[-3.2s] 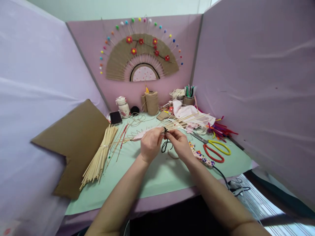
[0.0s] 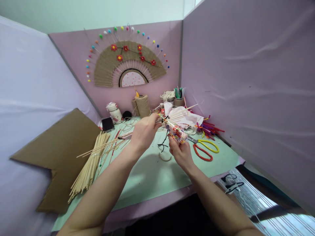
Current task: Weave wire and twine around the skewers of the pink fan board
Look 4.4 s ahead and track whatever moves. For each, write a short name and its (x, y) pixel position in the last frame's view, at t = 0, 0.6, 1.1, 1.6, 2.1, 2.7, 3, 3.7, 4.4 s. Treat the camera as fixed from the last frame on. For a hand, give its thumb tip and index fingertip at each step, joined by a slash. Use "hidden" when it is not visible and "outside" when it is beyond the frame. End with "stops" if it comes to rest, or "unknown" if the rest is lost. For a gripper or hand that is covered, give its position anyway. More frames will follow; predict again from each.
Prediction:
pink fan board with skewers: (127, 136) (126, 137) (126, 138) (119, 133) (125, 125) (111, 127) (104, 142) (115, 158) (131, 159)
black cord: (164, 141) (163, 140) (163, 140) (160, 130) (142, 125) (134, 128) (141, 117) (162, 125) (156, 126)
floral hot glue gun: (176, 132) (176, 132) (176, 132) (179, 139) (174, 153) (171, 159) (169, 164) stops
left hand: (160, 123)/(159, 119) (160, 125)/(158, 122) (160, 125)/(158, 122) (150, 118)/(148, 114) (126, 109)/(122, 106) (114, 112)/(112, 108) (119, 122)/(116, 119) (131, 140)/(131, 136) (140, 136)/(141, 136)
right hand: (170, 139)/(168, 140) (170, 139)/(170, 146) (169, 138)/(170, 145) (175, 144)/(175, 142) (174, 147)/(173, 140) (133, 124)/(134, 125) (156, 122)/(156, 118) (185, 112)/(184, 112) (155, 127)/(156, 126)

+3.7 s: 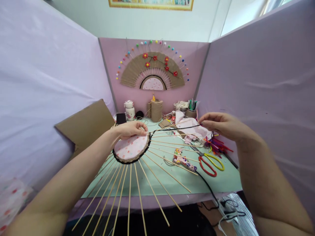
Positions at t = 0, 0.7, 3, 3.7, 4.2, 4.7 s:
pink fan board with skewers: (131, 147) (145, 151) (146, 161) (139, 166) (135, 151) (144, 148)
black cord: (177, 128) (170, 129) (153, 141) (153, 136) (151, 133) (162, 130)
left hand: (149, 135)/(147, 132) (158, 133)/(156, 134) (150, 142)/(152, 139) (148, 145)/(151, 142) (141, 133)/(144, 131) (149, 129)/(148, 125)
right hand: (202, 122)/(200, 122) (169, 130)/(169, 129) (152, 146)/(151, 149) (154, 133)/(154, 140) (158, 137)/(157, 141) (168, 133)/(169, 134)

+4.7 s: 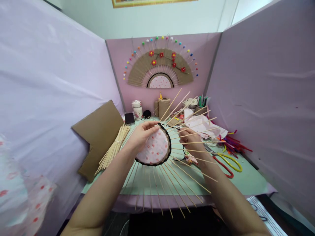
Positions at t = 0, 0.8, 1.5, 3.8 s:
pink fan board with skewers: (155, 147) (162, 155) (162, 157) (160, 165)
black cord: (172, 128) (177, 132) (175, 133) (159, 146)
red and yellow scissors: (224, 161) (224, 161) (224, 161) (239, 168)
left hand: (160, 128)/(159, 123) (171, 135)/(167, 130) (169, 135)/(166, 123) (167, 171)/(171, 162)
right hand: (179, 131)/(180, 132) (190, 134)/(191, 137) (186, 139)/(187, 140) (240, 171)/(246, 173)

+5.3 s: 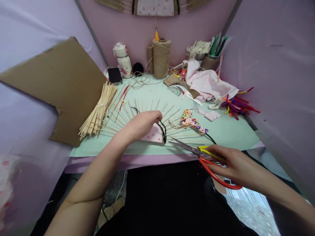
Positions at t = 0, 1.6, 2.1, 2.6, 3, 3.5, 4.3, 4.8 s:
black cord: (162, 127) (155, 111) (183, 45) (184, 68) (170, 64) (174, 111) (185, 167) (213, 24)
red and yellow scissors: hidden (206, 154) (246, 131) (236, 123) (233, 117) (239, 124) stops
left hand: (155, 120)/(159, 122) (143, 105)/(148, 105) (178, 35)/(183, 30) (179, 60)/(182, 56) (170, 56)/(173, 52) (166, 142)/(167, 140) (181, 177)/(182, 179) (145, 149)/(145, 141)

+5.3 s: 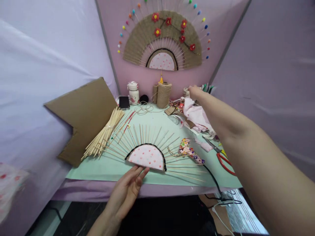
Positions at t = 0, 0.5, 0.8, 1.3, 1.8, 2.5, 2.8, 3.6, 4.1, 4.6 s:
pink fan board with skewers: (146, 157) (150, 155) (159, 139) (154, 123) (153, 127) (157, 131) stops
floral hot glue gun: (190, 151) (190, 151) (190, 151) (203, 145) (202, 150) (197, 148) stops
left hand: (139, 170)/(138, 164) (150, 157)/(146, 160) (156, 143)/(153, 145) (151, 128)/(152, 126) (152, 133)/(151, 131) (155, 138)/(153, 134) stops
right hand: (183, 88)/(184, 85) (209, 140)/(207, 141) (196, 154)/(197, 148) (203, 151)/(204, 144) (201, 158)/(194, 156) (196, 153)/(195, 162) (196, 154)/(197, 164) (196, 155)/(193, 162) stops

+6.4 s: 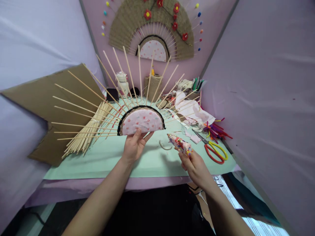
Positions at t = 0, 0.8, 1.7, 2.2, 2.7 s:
pink fan board with skewers: (142, 121) (147, 110) (145, 113) (146, 114) (147, 116)
thin twine strand: hidden hidden (181, 122) (180, 129) (171, 127)
left hand: (141, 128)/(139, 125) (143, 115)/(143, 113) (143, 117)/(142, 115) (144, 119)/(142, 118) (144, 122)/(143, 120)

